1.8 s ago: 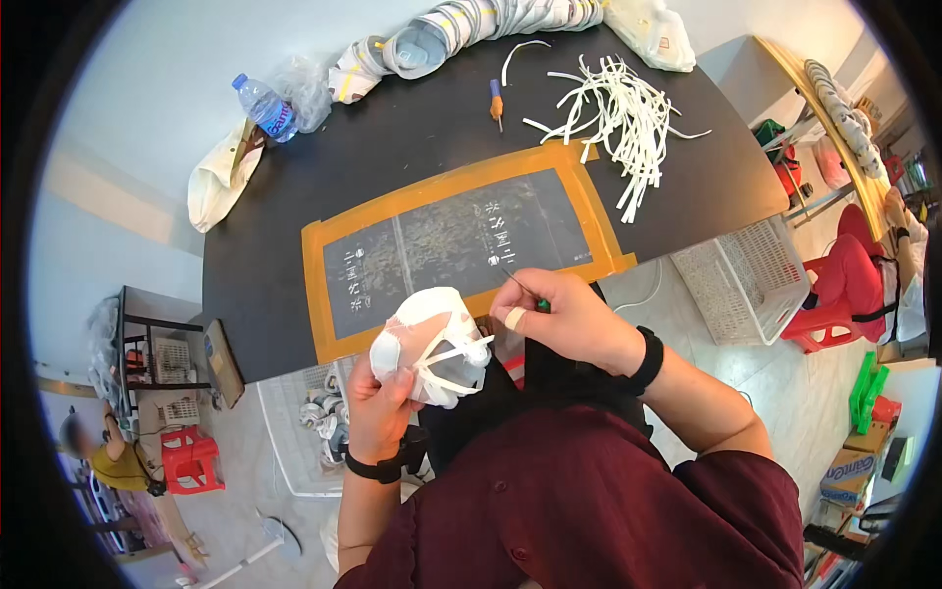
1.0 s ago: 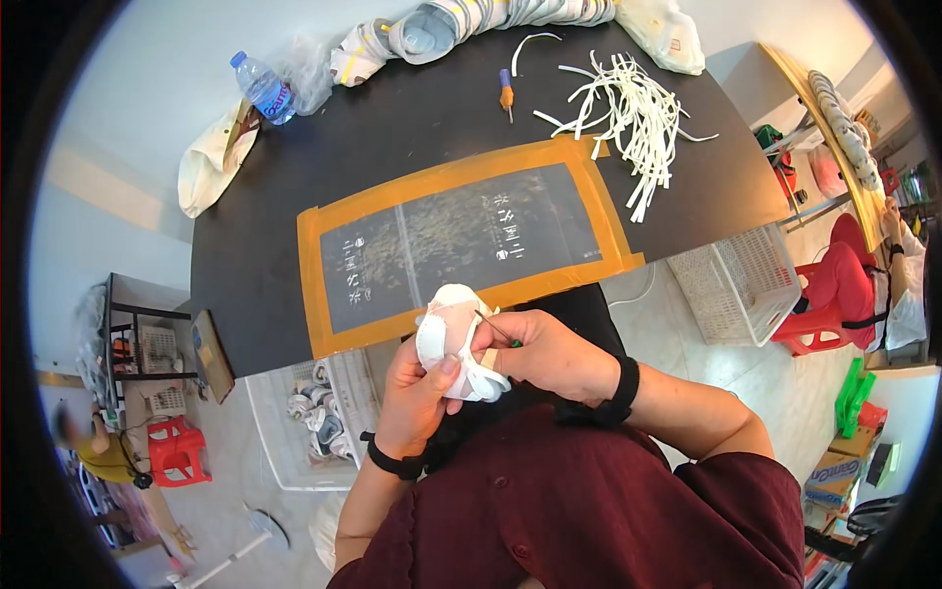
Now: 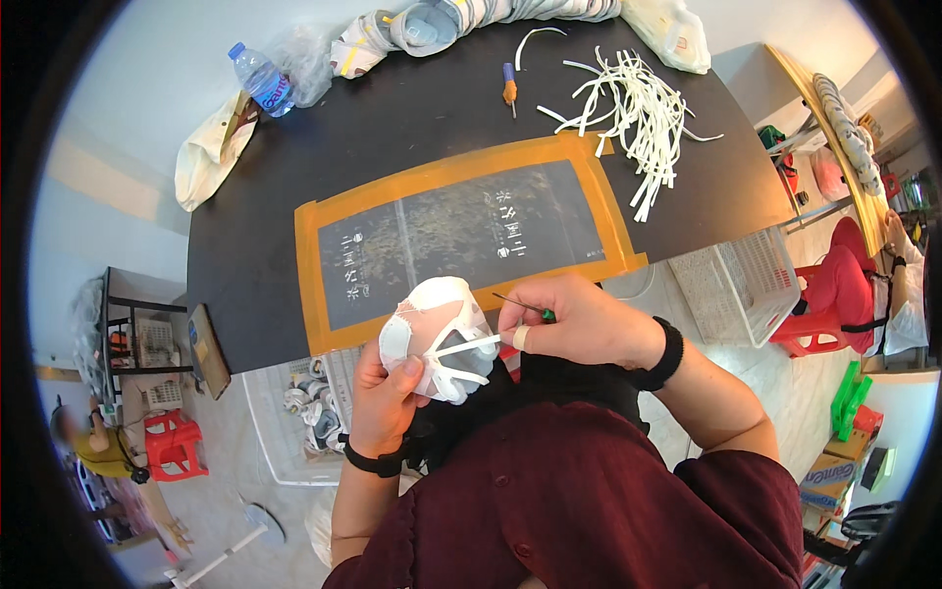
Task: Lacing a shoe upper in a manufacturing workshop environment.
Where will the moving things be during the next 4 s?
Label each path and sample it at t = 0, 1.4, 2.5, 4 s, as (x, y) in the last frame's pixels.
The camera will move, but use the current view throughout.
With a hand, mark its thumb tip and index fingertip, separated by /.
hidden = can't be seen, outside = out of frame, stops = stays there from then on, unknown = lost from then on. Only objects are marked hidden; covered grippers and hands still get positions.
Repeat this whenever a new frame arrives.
white and pink shoe upper: (437, 337) (425, 373) (350, 291) (425, 278)
green-handled lacing hook: (536, 311) (487, 309) (519, 249) (492, 263)
white shoelace: (456, 350) (431, 376) (357, 292) (426, 271)
left hand: (412, 356)/(415, 329) (383, 348)/(400, 330) (320, 352)/(321, 283) (413, 305)/(419, 249)
right hand: (514, 340)/(512, 339) (453, 330)/(452, 323) (481, 252)/(471, 232) (461, 278)/(458, 261)

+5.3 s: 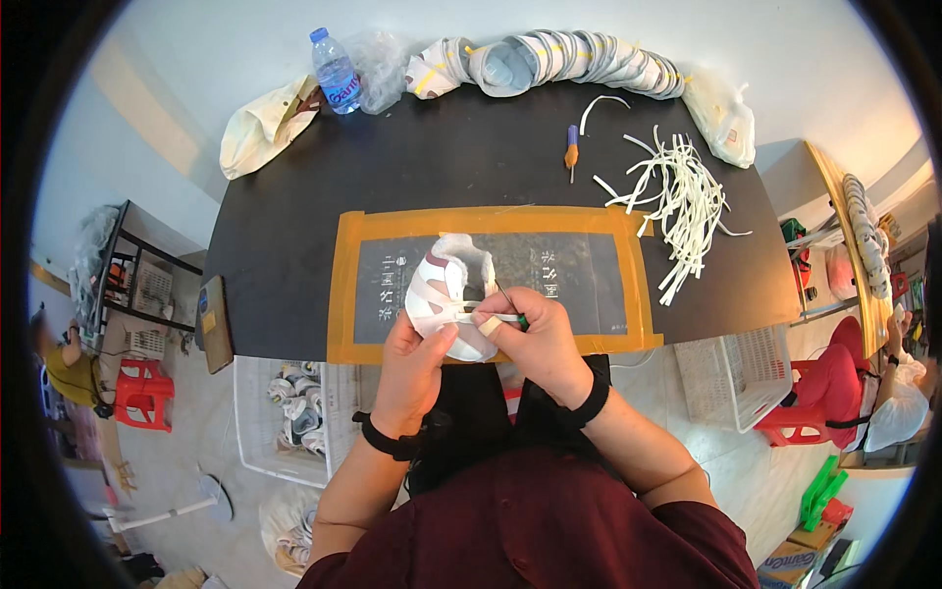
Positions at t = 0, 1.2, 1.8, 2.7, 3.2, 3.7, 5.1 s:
green-handled lacing hook: (517, 314) (503, 329) (489, 334) (481, 333) (476, 323) hidden (471, 308)
right hand: (479, 320)/(481, 315) (509, 346)/(504, 330) (496, 347)/(490, 337) (497, 348)/(491, 334) (495, 341)/(492, 327) (486, 332)/(480, 316) (482, 314)/(480, 308)

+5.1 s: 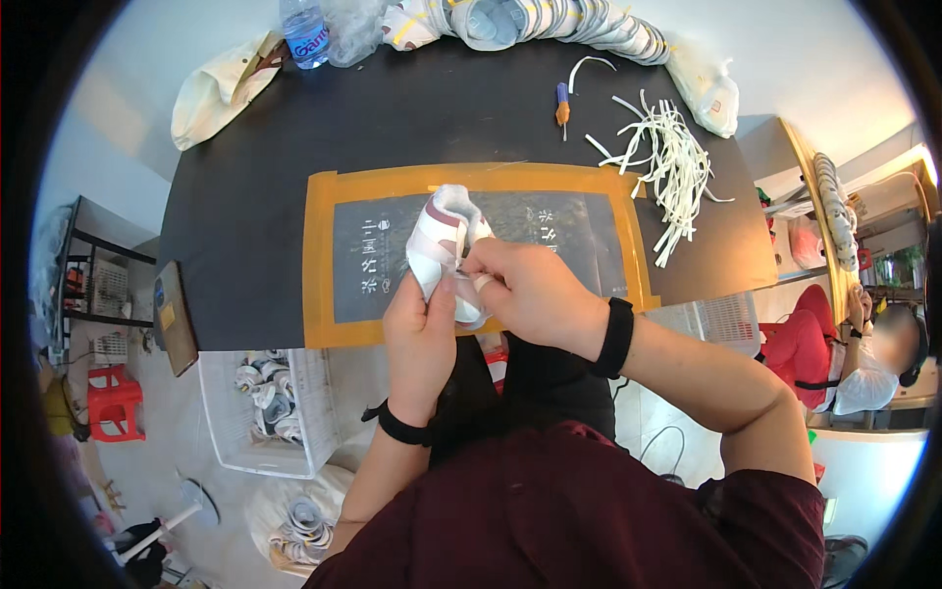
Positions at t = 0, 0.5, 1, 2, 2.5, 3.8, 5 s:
white and pink shoe upper: (447, 247) (443, 248) (448, 251) (470, 292) (466, 294) (466, 294) (472, 303)
green-handled lacing hook: (465, 274) (463, 275) (461, 277) (543, 255) (502, 281) (489, 283) (496, 290)
white shoelace: (455, 262) (451, 265) (460, 280) (480, 309) (474, 303) (473, 305) (479, 311)
left hand: (444, 280)/(445, 260) (443, 277)/(442, 256) (448, 290)/(450, 275) (448, 306)/(448, 270) (451, 306)/(443, 272) (458, 311)/(448, 279) (460, 317)/(449, 282)
right hand: (478, 279)/(474, 274) (473, 282)/(473, 276) (466, 283)/(467, 281) (519, 259)/(513, 250) (484, 301)/(478, 294) (489, 303)/(474, 287) (495, 319)/(474, 305)

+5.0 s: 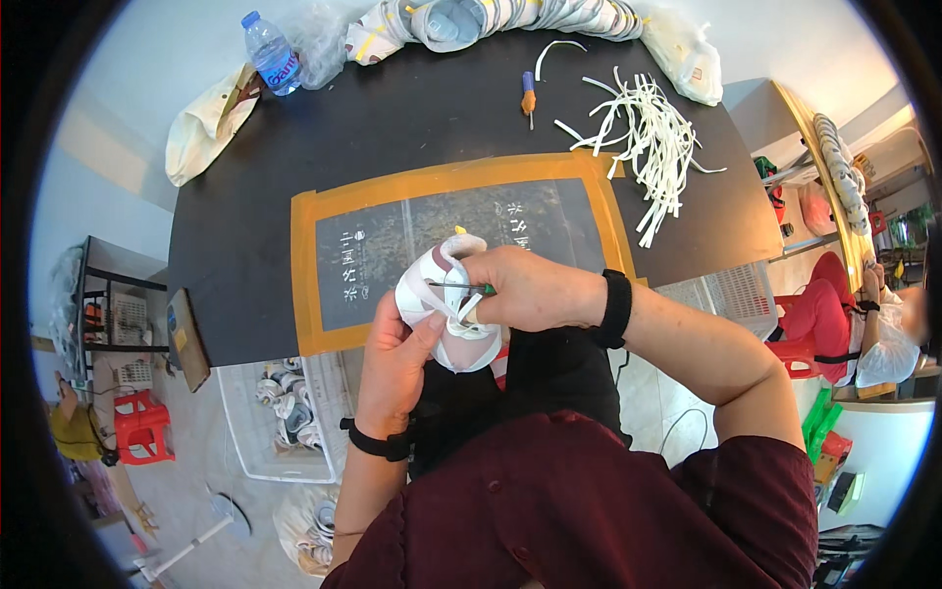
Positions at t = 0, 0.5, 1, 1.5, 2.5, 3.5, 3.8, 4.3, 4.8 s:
white and pink shoe upper: (449, 302) (452, 300) (445, 304) (447, 318) (404, 308) (433, 262) (440, 262) (430, 266) (445, 272)
green-handled lacing hook: (471, 287) (467, 286) (468, 279) (470, 289) (530, 252) (495, 282) (499, 293) (510, 300) (508, 292)
white shoelace: (456, 309) (455, 313) (451, 315) (448, 322) (417, 308) (454, 263) (459, 267) (448, 274) (465, 273)
left hand: (436, 316)/(427, 283) (437, 322)/(434, 289) (424, 312)/(423, 284) (419, 312)/(423, 281) (378, 295)/(383, 265) (424, 317)/(424, 309) (434, 315)/(438, 296) (428, 307)/(428, 282) (454, 323)/(452, 298)
right hand: (472, 316)/(451, 303) (472, 303)/(464, 285) (467, 317)/(452, 310) (463, 321)/(448, 317) (508, 275)/(493, 278) (468, 301)/(477, 293) (468, 311)/(479, 302) (491, 313)/(467, 290) (472, 302)/(471, 297)

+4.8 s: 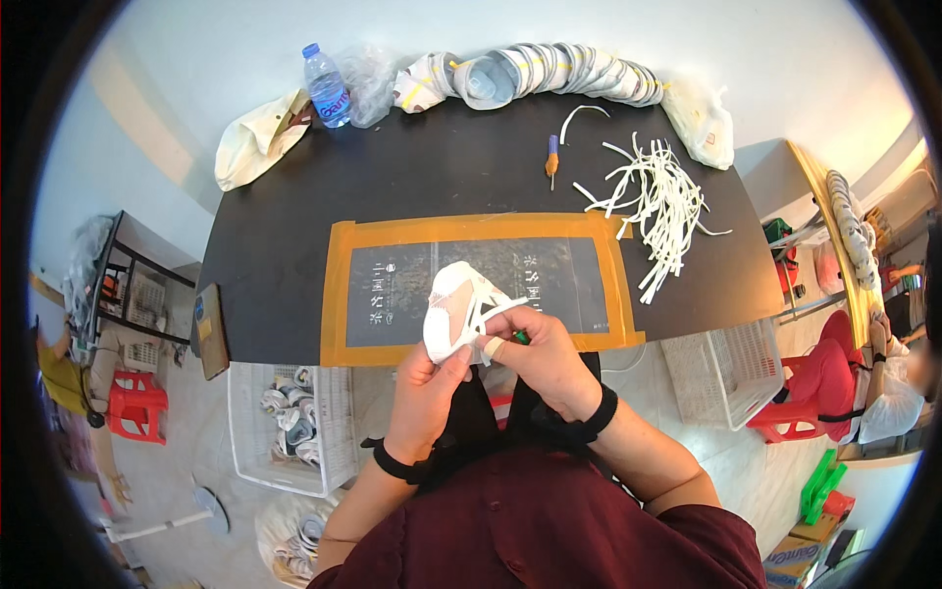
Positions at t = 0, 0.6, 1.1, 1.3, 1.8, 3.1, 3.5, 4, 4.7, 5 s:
green-handled lacing hook: (517, 333) (527, 330) (520, 338) (519, 337) (522, 334) (485, 346) (485, 347) hidden hidden hidden
left hand: (465, 355)/(466, 333) (480, 362)/(470, 325) (476, 358)/(470, 325) (472, 357)/(466, 326) (476, 361)/(470, 325) (464, 344)/(457, 323) (463, 346)/(456, 326) (454, 338)/(455, 328) stops
right hand: (483, 338)/(483, 334) (496, 318)/(500, 320) (486, 339)/(488, 338) (488, 337)/(492, 340) (493, 328)/(496, 334) (499, 362)/(492, 345) (501, 361)/(493, 344) (480, 360)/(476, 348) (469, 347)/(474, 334) (473, 351)/(474, 342)

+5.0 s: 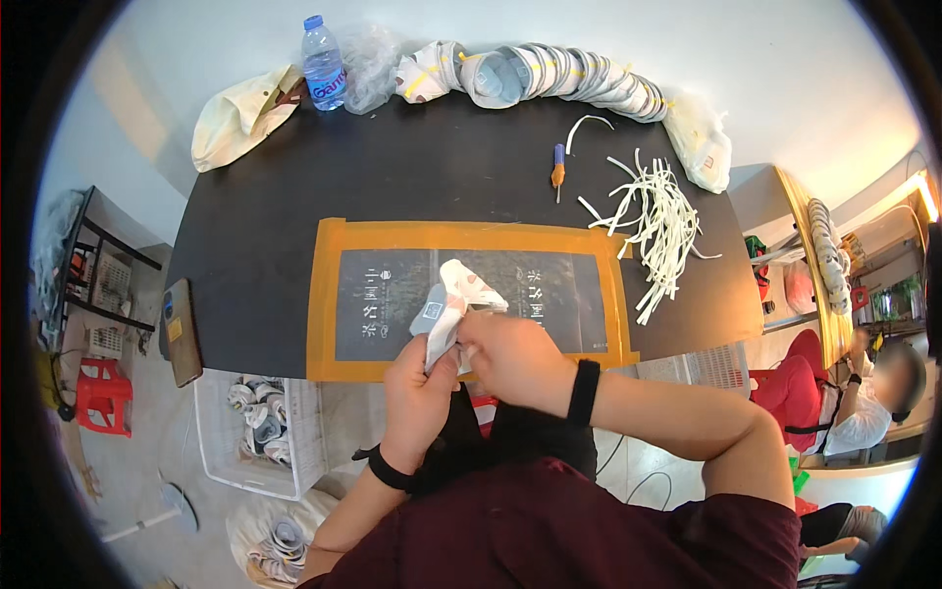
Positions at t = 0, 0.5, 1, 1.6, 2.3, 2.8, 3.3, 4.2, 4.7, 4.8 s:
white and pink shoe upper: (458, 306) (452, 299) (441, 299) (439, 324) (451, 360) (442, 356) (455, 375) (484, 418) (494, 420) (481, 414)
green-handled lacing hook: hidden hidden hidden (531, 364) (499, 379) (486, 400) (558, 341) (550, 383) (558, 374) (572, 370)
white shoelace: hidden hidden hidden (442, 313) (461, 355) (448, 352) (451, 363) (486, 416) (497, 418) (490, 411)
left hand: (455, 354)/(456, 339) (441, 340)/(433, 327) (433, 340)/(431, 334) (431, 345)/(431, 324) (457, 383)/(455, 364) (430, 371)/(434, 356) (420, 370)/(431, 350) (445, 397)/(457, 388) stops
right hand: (471, 367)/(472, 356) (463, 346)/(457, 336) (443, 336)/(447, 330) (502, 374)/(505, 359) (485, 386)/(474, 368) (498, 408)/(495, 398) (538, 341)/(530, 329) (552, 400)/(545, 396) (552, 384)/(553, 388) (548, 382)/(549, 379)

